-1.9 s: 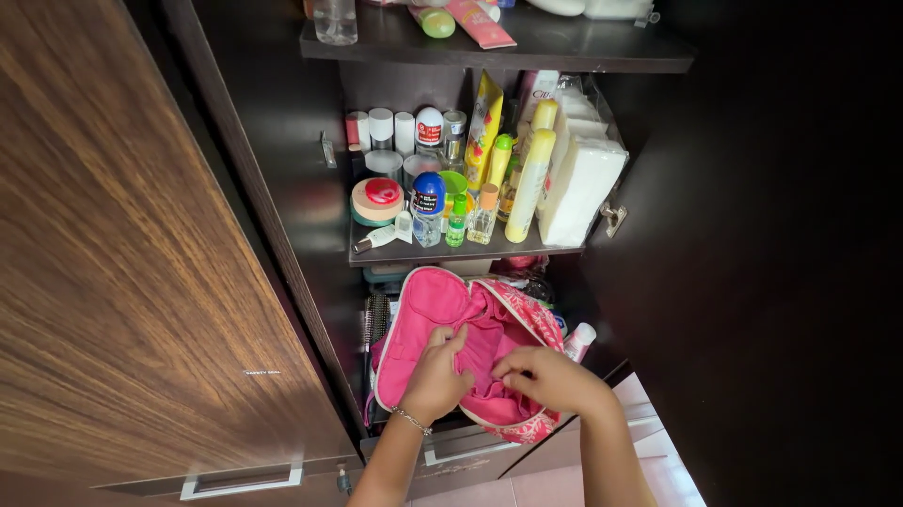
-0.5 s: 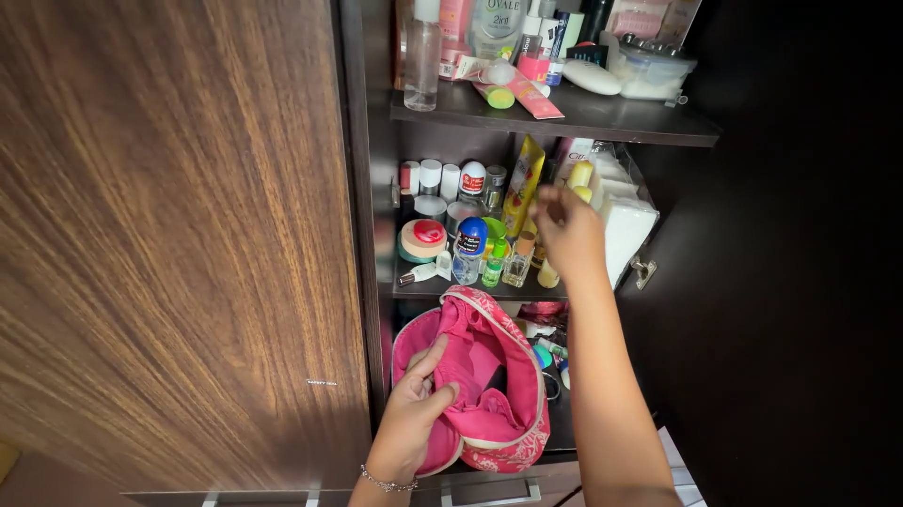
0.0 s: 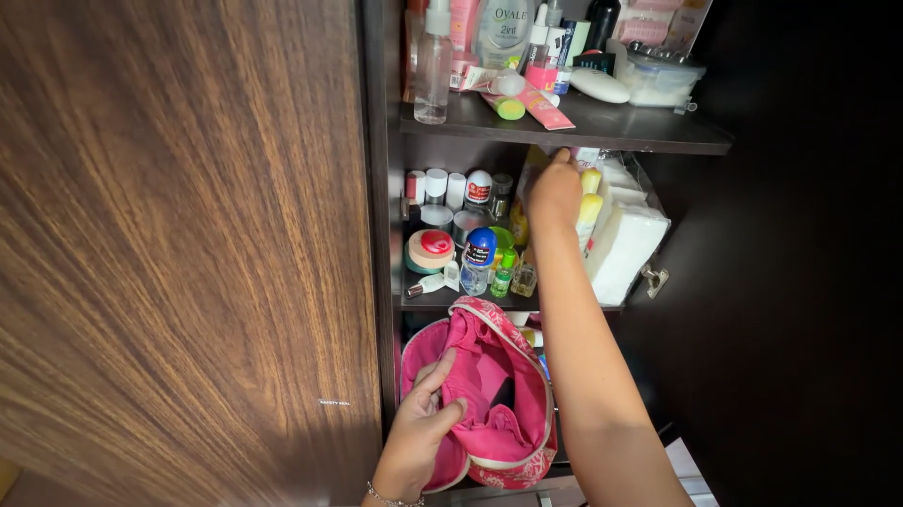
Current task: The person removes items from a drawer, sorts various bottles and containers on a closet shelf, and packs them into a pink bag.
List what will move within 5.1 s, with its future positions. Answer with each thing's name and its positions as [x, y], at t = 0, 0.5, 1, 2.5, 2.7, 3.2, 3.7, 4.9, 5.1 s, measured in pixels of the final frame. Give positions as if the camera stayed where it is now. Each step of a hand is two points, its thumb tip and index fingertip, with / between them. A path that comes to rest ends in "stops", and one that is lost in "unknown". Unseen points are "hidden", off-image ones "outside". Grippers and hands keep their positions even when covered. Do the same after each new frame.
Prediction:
pink floral toiletry bag: [483, 394] [485, 396] [494, 393] [565, 418] [555, 418] [550, 419] [548, 417] [554, 423] [553, 427]
yellow lotion tube: [525, 190] [528, 189] [558, 189] [601, 413] [574, 431] [577, 431] [571, 407] [510, 398] [510, 398]
left hand: [462, 403]/[457, 350] [468, 406]/[462, 352] [475, 416]/[471, 363] [549, 427]/[559, 378] [545, 432]/[555, 383] [548, 439]/[553, 396] [559, 469]/[549, 436] [533, 410]/[535, 380] [530, 400]/[543, 369]
right hand: [539, 169]/[557, 159] [553, 165]/[565, 157] [573, 203]/[585, 200] [623, 431]/[615, 417] [585, 428]/[568, 413] [578, 489]/[563, 410] [557, 429]/[572, 382] [576, 406]/[572, 407] [571, 377]/[571, 375]

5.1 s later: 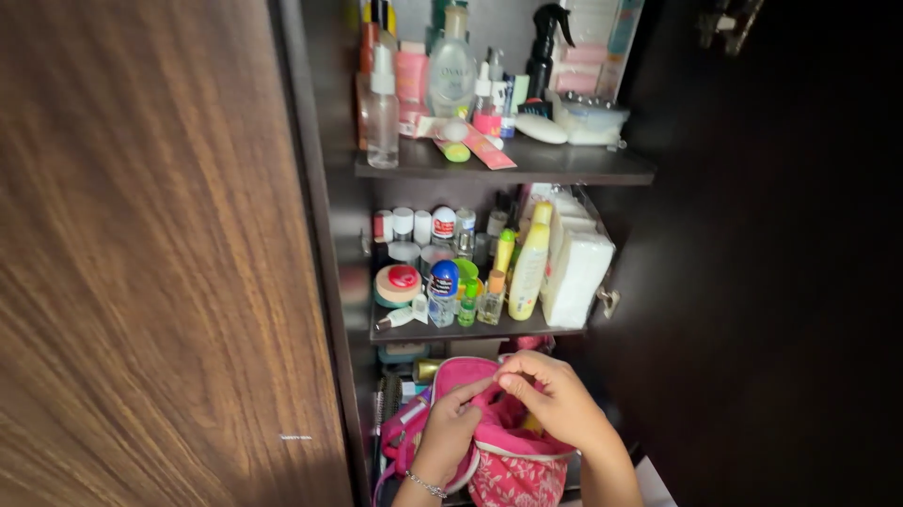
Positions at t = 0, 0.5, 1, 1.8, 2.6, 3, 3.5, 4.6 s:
pink floral toiletry bag: [501, 434] [454, 420] [447, 419] stops
blue-capped roll-on deodorant: [443, 292] [443, 292] [431, 290] [439, 252] [468, 237] [468, 239] hidden hidden
left hand: [479, 410]/[490, 379] [420, 409]/[426, 374] [402, 430]/[406, 409] [395, 427]/[397, 405] [401, 429]/[402, 408] [401, 430]/[404, 411] [401, 431]/[403, 412] [402, 438]/[409, 422]
right hand: [503, 381]/[505, 379] [484, 439]/[481, 411] [419, 289]/[431, 253] [424, 262]/[439, 221] [463, 254]/[464, 219] [464, 256]/[467, 221] [470, 247]/[475, 227] [433, 228]/[432, 205]

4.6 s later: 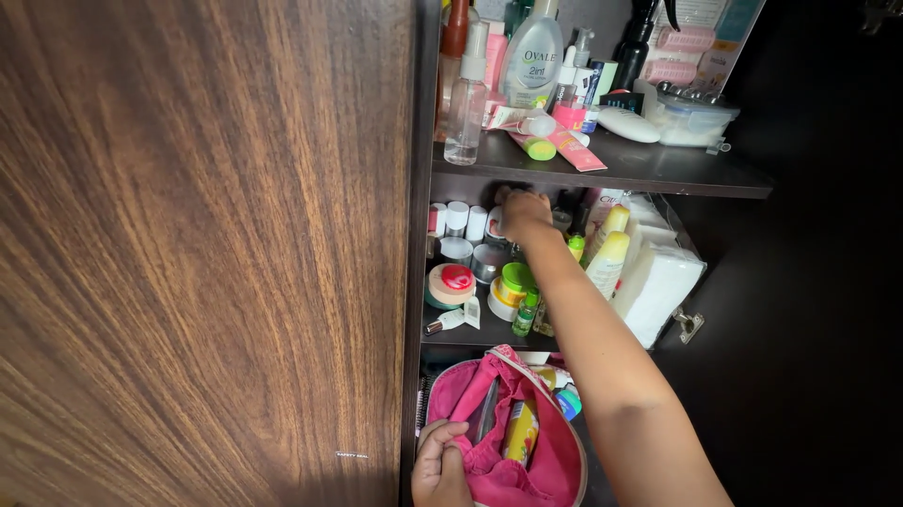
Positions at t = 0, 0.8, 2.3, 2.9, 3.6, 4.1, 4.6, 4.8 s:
pink floral toiletry bag: [505, 430] [506, 442] [495, 450] [499, 464] [492, 464] stops
white-capped roll-on deodorant with red label: [498, 224] [558, 262] [507, 426] [521, 459] stops
small round red tin: [456, 277] [456, 277] [456, 277] [456, 277] [453, 285] [482, 439] [485, 448] [470, 446]
left hand: [456, 445]/[465, 429] [452, 439]/[469, 436] [475, 460]/[465, 417] [465, 463]/[454, 458] [460, 475]/[461, 438] [480, 496]/[459, 435] [484, 499]/[449, 425] [486, 497]/[451, 425]
right hand: [498, 225]/[499, 200] [541, 271]/[567, 240] [496, 493]/[492, 454] outside [451, 291]/[464, 277] [485, 451]/[483, 431] [482, 466]/[481, 436] [462, 468]/[471, 430]

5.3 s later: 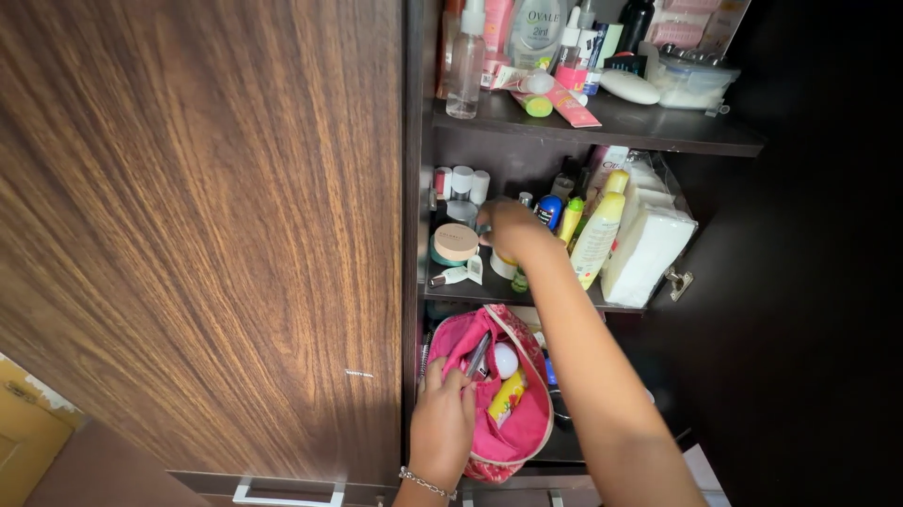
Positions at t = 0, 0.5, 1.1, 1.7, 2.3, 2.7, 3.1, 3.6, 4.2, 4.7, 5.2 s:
dark jar with silver lid: [488, 223] [489, 217] [495, 221] [504, 382] [494, 382] [485, 390] [484, 388] [483, 379] [482, 368] [481, 377] [475, 387]
left hand: [472, 387]/[465, 383] [459, 406]/[479, 394] [467, 396]/[464, 368] [467, 435]/[468, 412] [479, 426]/[483, 417] [484, 435]/[486, 431] [471, 420]/[475, 418] [487, 422]/[468, 395] [470, 402]/[461, 381] [466, 400]/[455, 381] [463, 408]/[451, 365]
right hand: [483, 241]/[482, 220] [490, 237]/[487, 196] [496, 240]/[509, 191] [499, 413]/[491, 363] [511, 402]/[493, 366] [490, 374]/[477, 368] [476, 395]/[473, 386] [473, 333]/[481, 333] [482, 352]/[484, 345] [482, 400]/[476, 356] [469, 404]/[478, 373]

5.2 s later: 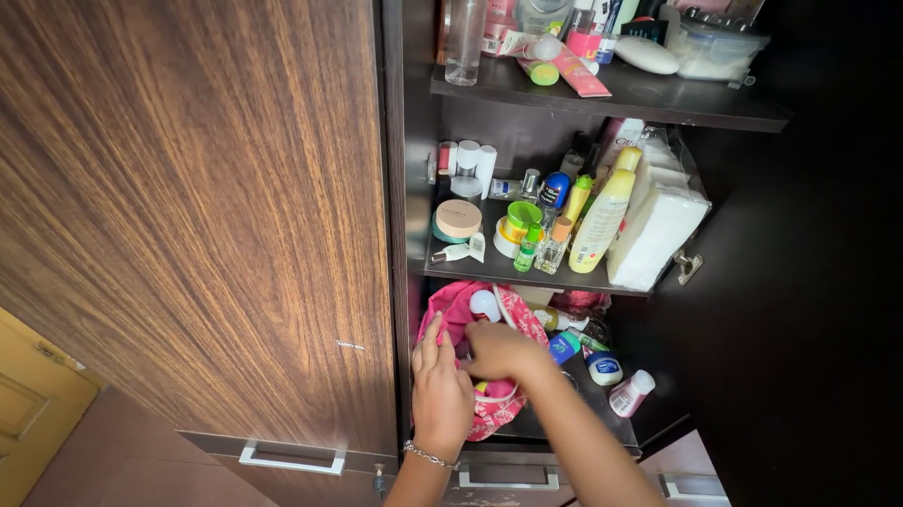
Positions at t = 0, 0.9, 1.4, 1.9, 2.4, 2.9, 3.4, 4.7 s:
dark jar with silver lid: [470, 353] [458, 335] stops
dark jar with silver lid: [466, 189] [466, 189] [466, 189] [466, 189] [462, 184] [477, 172] [479, 300] [478, 327]
left hand: [455, 370]/[445, 330] [476, 386]/[448, 348] [456, 343]/[441, 300] [452, 340]/[436, 289] [452, 343]/[436, 293] [454, 345]/[436, 292] [449, 354]/[434, 296] [456, 353]/[432, 303]
right hand: [464, 370]/[474, 341] [498, 308]/[528, 288] [539, 299]/[536, 297] [513, 265]/[514, 257] [458, 186]/[472, 177] [465, 188]/[490, 163] [482, 304]/[491, 273] [472, 350]/[485, 328]

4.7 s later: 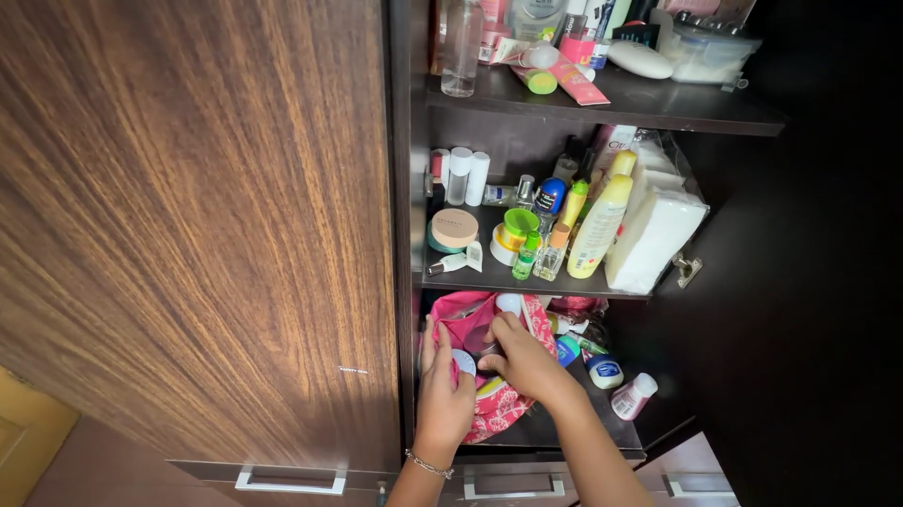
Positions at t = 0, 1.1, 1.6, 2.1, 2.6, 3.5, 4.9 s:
slim clear bottle with white cap: [459, 175] [459, 175] [459, 175] [459, 175] [459, 175] [459, 164] [471, 144]
left hand: [463, 368]/[438, 317] [485, 391]/[487, 381] [477, 384]/[472, 382] [483, 353]/[480, 353] [468, 337]/[470, 334] [471, 340]/[473, 337] [470, 350]/[469, 344]
right hand: [480, 365]/[492, 340] [510, 372]/[504, 371] [509, 389]/[509, 380] [506, 354]/[521, 352] [471, 157]/[469, 152] [456, 147]/[468, 129] [472, 160]/[486, 131]

